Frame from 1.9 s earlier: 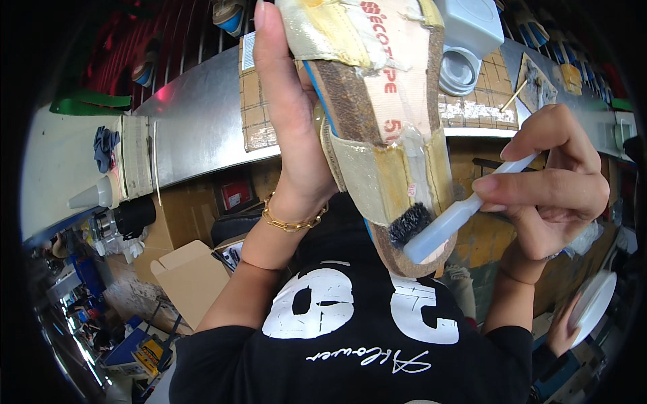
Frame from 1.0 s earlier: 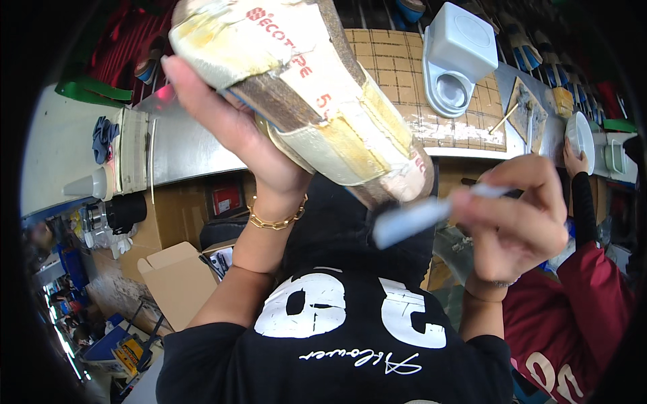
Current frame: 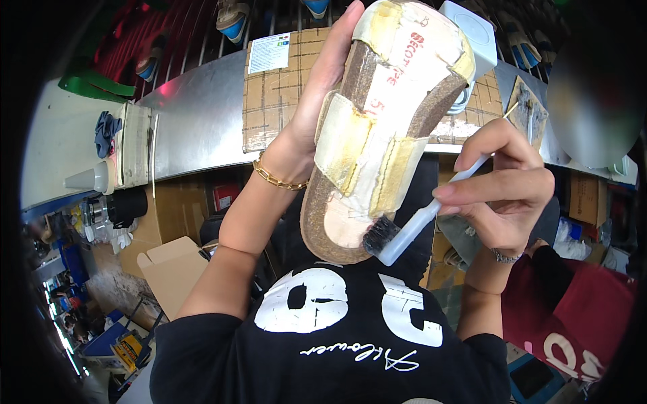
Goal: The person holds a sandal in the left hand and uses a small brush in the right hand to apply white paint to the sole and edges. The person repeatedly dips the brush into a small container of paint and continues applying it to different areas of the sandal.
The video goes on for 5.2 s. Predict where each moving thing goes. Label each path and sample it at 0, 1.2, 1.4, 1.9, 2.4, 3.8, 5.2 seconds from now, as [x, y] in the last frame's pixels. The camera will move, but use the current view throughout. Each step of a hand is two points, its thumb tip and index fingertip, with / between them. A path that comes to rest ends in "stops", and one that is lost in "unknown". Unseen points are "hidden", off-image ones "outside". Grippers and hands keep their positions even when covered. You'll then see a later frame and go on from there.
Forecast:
small brush with translucent handle and black bristles: [423, 217] [468, 104] [464, 106] [460, 108] [474, 104] [473, 115] [488, 175]
cork sandal with gold straps on blue last: [382, 131] [215, 84] [165, 56] [172, 43] stops
cork sandal with gold straps on blue last: [233, 18] [233, 18] [233, 18] [233, 18] outside [410, 142] [417, 147]
left hand: [349, 43]/[342, 6] [177, 77]/[228, 54] [143, 61]/[180, 41] [206, 7]/[202, 9] [150, 21]/outside [414, 136]/[363, 57] [376, 133]/[314, 54]
right hand: [442, 210]/[443, 194] [456, 109]/[460, 92] [455, 117]/[459, 103] [463, 112]/[452, 109] [489, 117]/[489, 106] [490, 126]/[500, 103] [505, 183]/[516, 149]

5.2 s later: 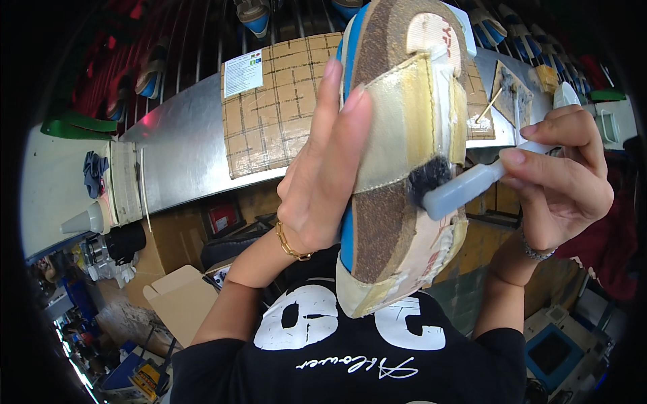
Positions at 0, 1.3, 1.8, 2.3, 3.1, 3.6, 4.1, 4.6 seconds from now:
small brush with translucent handle and black bristles: [480, 179] [466, 188] [478, 165] [434, 158] [441, 240] [441, 210] [415, 219] [435, 254]
cork sandal with gold straps on blue last: [402, 157] [374, 142] [380, 140] [368, 124] [388, 145] [383, 130] [370, 131] [362, 151]
left hand: [358, 147]/[282, 72] [286, 119]/[255, 53] [364, 115]/[285, 56] [376, 90]/[296, 42] [385, 108]/[312, 32] [377, 98]/[298, 25] [360, 105]/[326, 38] [370, 113]/[346, 49]
right hand: [500, 184]/[508, 149] [477, 195]/[486, 159] [487, 159]/[491, 130] [455, 170]/[469, 142] [455, 232]/[459, 216] [451, 224]/[465, 192] [434, 233]/[430, 215] [451, 226]/[454, 217]

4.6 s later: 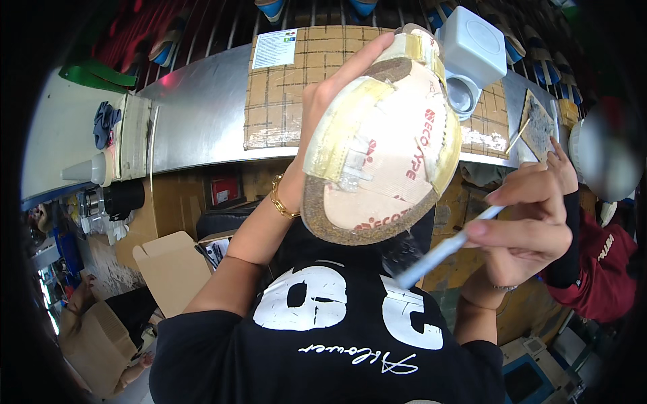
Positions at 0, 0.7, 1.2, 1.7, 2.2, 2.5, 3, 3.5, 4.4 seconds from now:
small brush with translucent handle and black bristles: [445, 248] [478, 224] [471, 105] [493, 112] [483, 96] [478, 143] [468, 182] [460, 150] [450, 166]
cork sandal with gold straps on blue last: [384, 141] [343, 140] [328, 111] [393, 136] [423, 138] [425, 143] [422, 146] [386, 129] [390, 140]
left hand: [400, 106]/[387, 41] [369, 132]/[346, 67] [265, 54]/[364, 60] [341, 77]/[402, 92] [370, 142]/[425, 126] [369, 139]/[430, 128] [340, 70]/[440, 99] [282, 37]/[404, 42] [265, 38]/[419, 49]
right hand: [463, 225]/[470, 214] [480, 218]/[488, 201] [483, 111]/[487, 109] [501, 127]/[512, 108] [504, 121]/[516, 95] [496, 152]/[512, 129] [490, 182]/[501, 160] [475, 152]/[482, 127] [475, 168]/[477, 141]

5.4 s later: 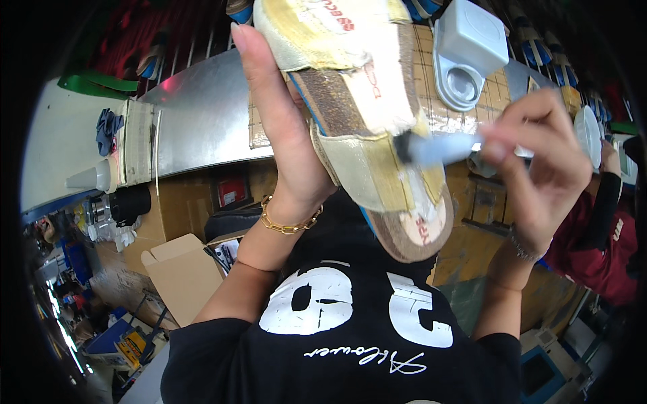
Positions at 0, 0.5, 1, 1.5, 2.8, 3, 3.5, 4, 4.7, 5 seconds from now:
small brush with translucent handle and black bristles: [457, 146] [453, 177] [459, 189] [445, 240] [386, 89] [477, 89] [472, 116] [509, 122] [471, 90] [471, 108]
cork sandal with gold straps on blue last: [359, 111] [360, 103] [351, 98] [383, 110] [324, 117] [211, 70] [197, 30] [192, 31] [181, 34] [181, 34]
cork sandal with gold straps, stamped 507: [239, 10] [239, 10] [239, 10] [239, 10] [239, 10] [239, 10] [239, 10] outside [297, 125] [296, 116]
left hand: [210, 47]/outside [202, 80]/[291, 0] [205, 61]/[283, 10] [292, 16]/[370, 15] [244, 62]/[319, 55] [161, 68]/[195, 45] [167, 43]/[195, 30] outside/[223, 2] [237, 146]/[293, 16] [384, 102]/[281, 27]
right hand: [484, 162]/[481, 139] [479, 180]/[483, 149] [477, 199]/[476, 173] [474, 221]/[472, 221] [409, 94]/[405, 77] [474, 98]/[476, 86] [475, 124]/[477, 114] [504, 130]/[497, 124] [484, 99]/[485, 93] [482, 110]/[475, 113]

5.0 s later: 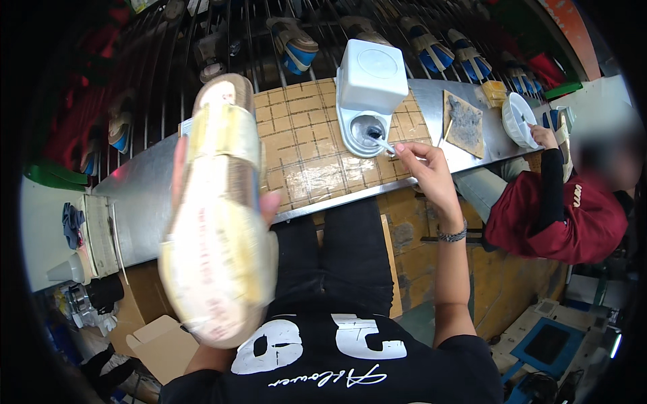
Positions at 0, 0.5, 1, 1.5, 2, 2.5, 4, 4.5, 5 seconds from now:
small brush with translucent handle and black bristles: [387, 147] [378, 181] [393, 157] [393, 211] [379, 206] [374, 187] [359, 250] [360, 289] [355, 283]
cork sandal with gold straps, stamped 507: [220, 210] [331, 206] [342, 219] [340, 217] [307, 196] [308, 204] [305, 195] [312, 203] [297, 182]
left hand: [281, 190]/[185, 138] [313, 201]/[276, 153] [317, 221]/[294, 179] [319, 225]/[284, 170] [306, 200]/[248, 156] [300, 216]/[230, 158] [292, 159]/[224, 121] [292, 166]/[237, 116] [286, 161]/[220, 114]
right hand: [398, 147]/[393, 150] [400, 181]/[401, 163] [426, 161]/[428, 143] [422, 203]/[419, 187] [400, 208]/[398, 183] [405, 189]/[405, 170] [375, 244]/[374, 233] [382, 283]/[377, 274] [379, 282]/[361, 285]

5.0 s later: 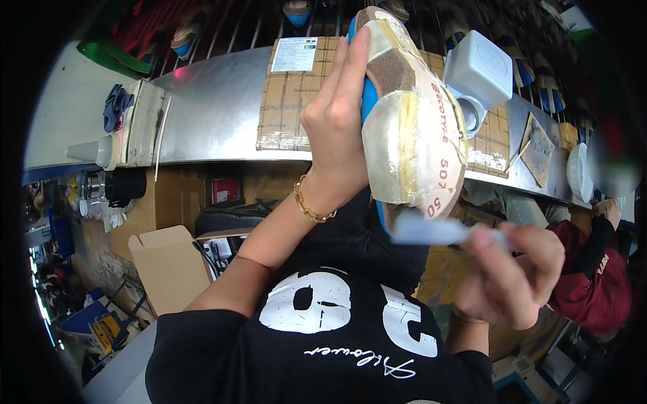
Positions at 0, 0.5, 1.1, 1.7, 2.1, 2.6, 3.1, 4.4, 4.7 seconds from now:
small brush with translucent handle and black bristles: [447, 233] [425, 257] [450, 250] [508, 216] [475, 125] [521, 119] [499, 116] [494, 196] [484, 196]
cork sandal with gold straps, stamped 507: [409, 123] [400, 141] [390, 157] [345, 127] [343, 121] [406, 149] [443, 156] [449, 171] [442, 167]
left hand: [404, 100]/[366, 29] [396, 108]/[384, 47] [413, 119]/[403, 62] [381, 157]/[375, 93] [279, 56]/[381, 65] [357, 78]/[413, 102] [423, 94]/[461, 125] [428, 86]/[474, 121] [412, 73]/[466, 104]
right hand: [460, 244]/[466, 232] [449, 247]/[454, 236] [459, 249]/[476, 228] [500, 200]/[506, 183] [489, 134]/[491, 128] [526, 138]/[534, 125] [521, 140]/[533, 122] [510, 197]/[527, 177] [505, 202]/[517, 185]

